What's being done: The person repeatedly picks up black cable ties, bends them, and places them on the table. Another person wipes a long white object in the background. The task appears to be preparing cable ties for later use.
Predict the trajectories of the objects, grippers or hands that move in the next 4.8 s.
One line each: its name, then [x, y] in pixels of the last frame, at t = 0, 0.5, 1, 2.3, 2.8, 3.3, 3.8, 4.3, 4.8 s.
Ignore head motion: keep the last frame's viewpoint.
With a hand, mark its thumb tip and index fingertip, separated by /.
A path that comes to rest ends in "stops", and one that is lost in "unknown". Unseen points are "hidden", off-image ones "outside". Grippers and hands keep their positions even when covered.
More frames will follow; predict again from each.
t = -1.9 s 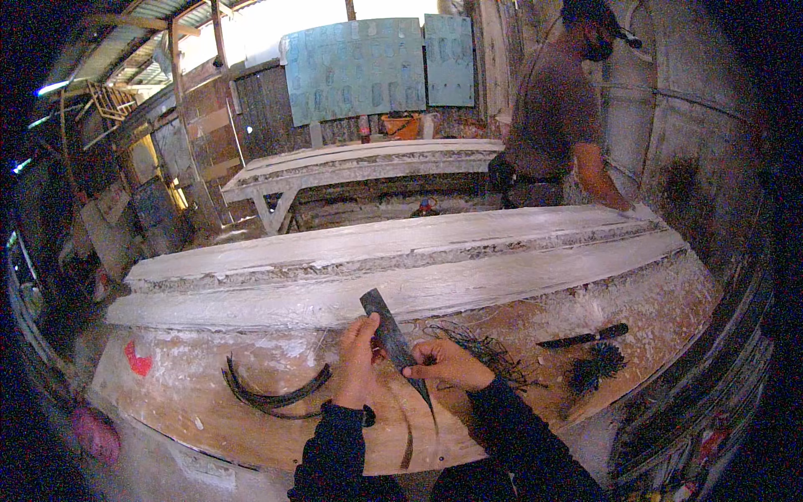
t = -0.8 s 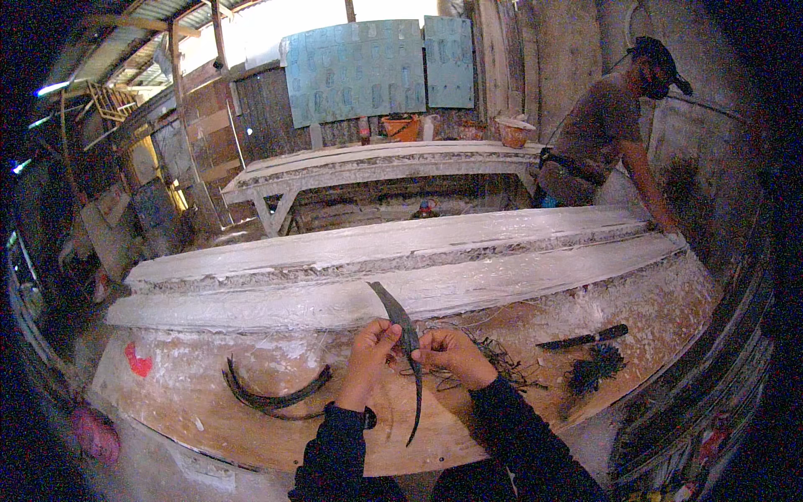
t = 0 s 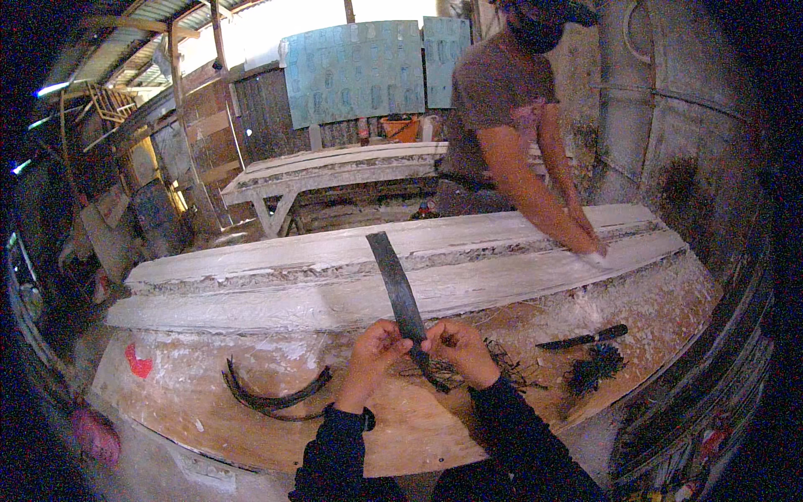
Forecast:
wide black plastic strip: [409, 318] [415, 314] [417, 308] [408, 315] [407, 315] [413, 333] [406, 337] [407, 330] [412, 330]

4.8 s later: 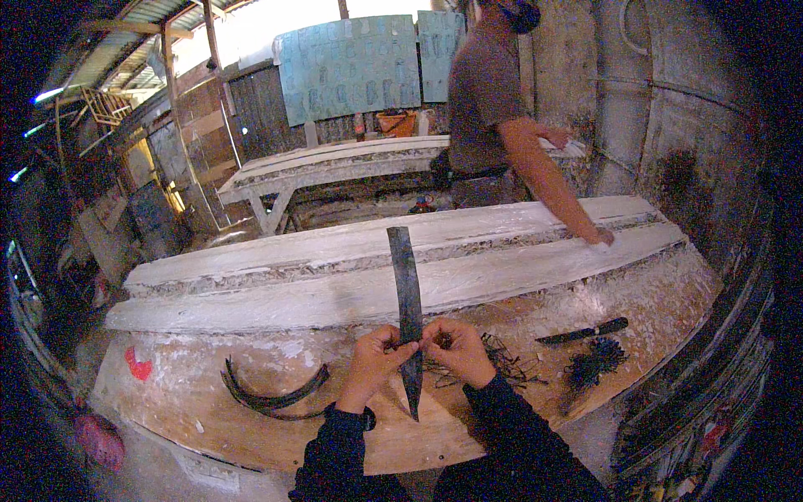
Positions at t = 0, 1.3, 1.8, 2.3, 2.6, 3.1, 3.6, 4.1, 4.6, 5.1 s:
wide black plastic strip: [410, 326] [411, 325] [409, 326] [337, 344] [249, 350] [381, 323] [413, 330] [419, 334] [420, 328] [414, 329]
thin black plastic strand: hidden hidden hidden hidden [401, 373] [433, 396] stops
left hand: [416, 345]/[408, 347] [415, 340]/[419, 338] [410, 341]/[414, 341] [318, 329]/[327, 321] [235, 340]/[235, 337] [384, 326]/[386, 325] [416, 345]/[412, 336] [415, 341]/[411, 339] stops
right hand: [422, 344]/[424, 342] [422, 348]/[427, 347] [421, 347]/[425, 349] [415, 380]/[419, 378] [421, 395]/[429, 389] [419, 338]/[418, 342] [420, 340]/[422, 345] stops

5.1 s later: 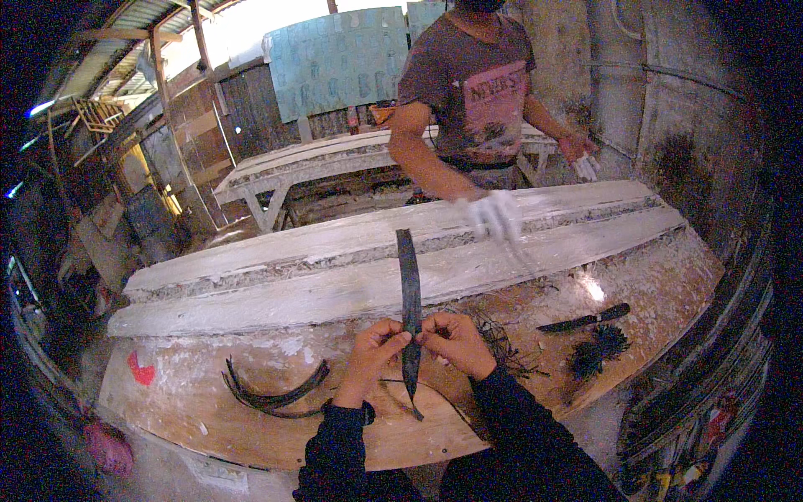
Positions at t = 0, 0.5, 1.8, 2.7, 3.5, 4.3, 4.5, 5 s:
wide black plastic strip: [412, 321] [412, 324] [416, 333] [414, 331] [412, 342] [244, 350] [227, 355] [362, 329]
left hand: [408, 333]/[408, 335] [406, 330]/[407, 332] [415, 336]/[413, 332] [415, 333]/[418, 330] [406, 336]/[409, 332] [222, 332]/[221, 331] [218, 338]/[214, 333] [354, 317]/[353, 314]
right hand: [419, 337]/[424, 338] [418, 338]/[423, 343] [422, 340]/[430, 338] [421, 331]/[427, 336] [422, 334]/[424, 338] [431, 386]/[437, 374] [434, 379]/[443, 370] [418, 335]/[423, 334]

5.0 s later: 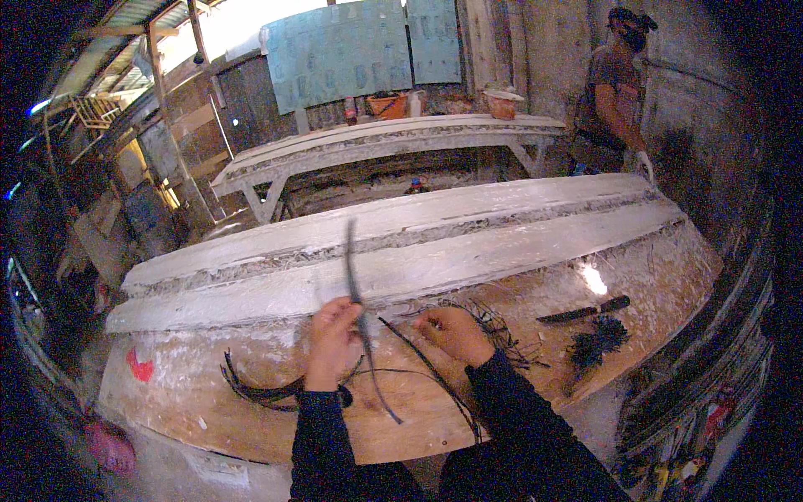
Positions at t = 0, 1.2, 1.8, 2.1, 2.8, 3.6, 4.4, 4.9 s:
wide black plastic strip: [360, 320] [414, 329] [414, 334] [375, 320] [249, 352] [424, 406] [437, 382] [437, 382]
narrow black plastic strip: hidden hidden hidden hidden [424, 366] [437, 291] [402, 316] [368, 306]
left hand: [353, 308]/[351, 305] [411, 326]/[410, 321] [407, 326]/[410, 322] [348, 308]/[355, 308] [205, 330]/[210, 331] [418, 403]/[420, 396] [379, 320]/[387, 309] [300, 296]/[302, 290]
right hand: [417, 326]/[422, 325] [419, 329]/[431, 331] [420, 325]/[426, 327] [417, 345]/[423, 341] [430, 375]/[446, 366] [441, 307]/[443, 304] [420, 321]/[414, 322] [431, 309]/[429, 321]

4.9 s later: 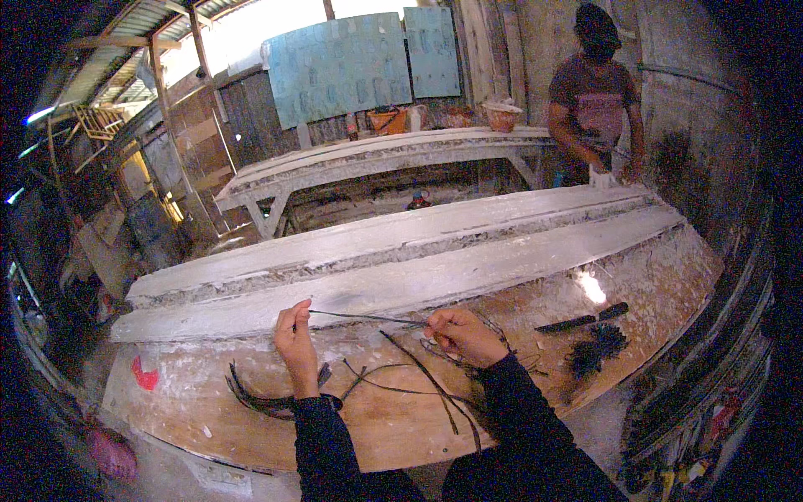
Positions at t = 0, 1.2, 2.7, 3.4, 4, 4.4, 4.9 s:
narrow black plastic strip: [370, 318] [409, 265] [418, 286] [446, 317] [400, 295] [392, 296] [370, 302]
left hand: [304, 308]/[306, 303] [402, 330]/[404, 329] [420, 336]/[423, 331] [434, 361]/[433, 360] [403, 334]/[409, 326] [401, 331]/[406, 329] [398, 326]/[398, 326]
right hand: [430, 320]/[430, 332] [428, 318]/[427, 316] [422, 327]/[425, 327] [456, 308]/[445, 284] [417, 345]/[409, 336] [415, 347]/[409, 338] [415, 340]/[415, 336]

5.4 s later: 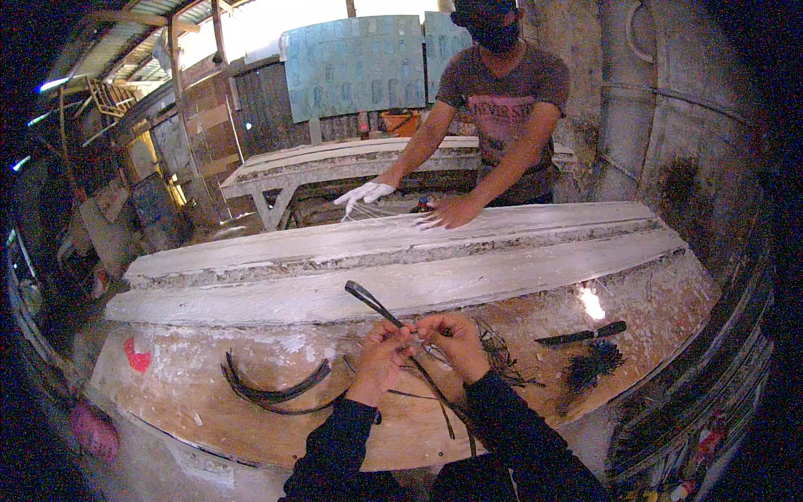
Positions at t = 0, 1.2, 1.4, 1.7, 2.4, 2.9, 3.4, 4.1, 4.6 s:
narrow black plastic strip: [375, 305] [407, 293] [414, 293] [432, 305] [442, 304] [423, 322] [443, 311] [424, 315] [414, 332]
left hand: [402, 331]/[397, 332] [407, 333]/[402, 331] [406, 335]/[403, 333] [406, 336]/[400, 328] [411, 335]/[394, 310] [415, 335]/[398, 314] [414, 335]/[395, 311] [412, 334]/[404, 323] [411, 332]/[406, 327]
right hand: [422, 332]/[422, 329] [422, 338]/[422, 335] [425, 342]/[421, 341] [420, 348]/[417, 346] [424, 339]/[421, 332] [423, 328]/[426, 328] [425, 331]/[423, 323] [420, 336]/[424, 333] [419, 335]/[420, 335]

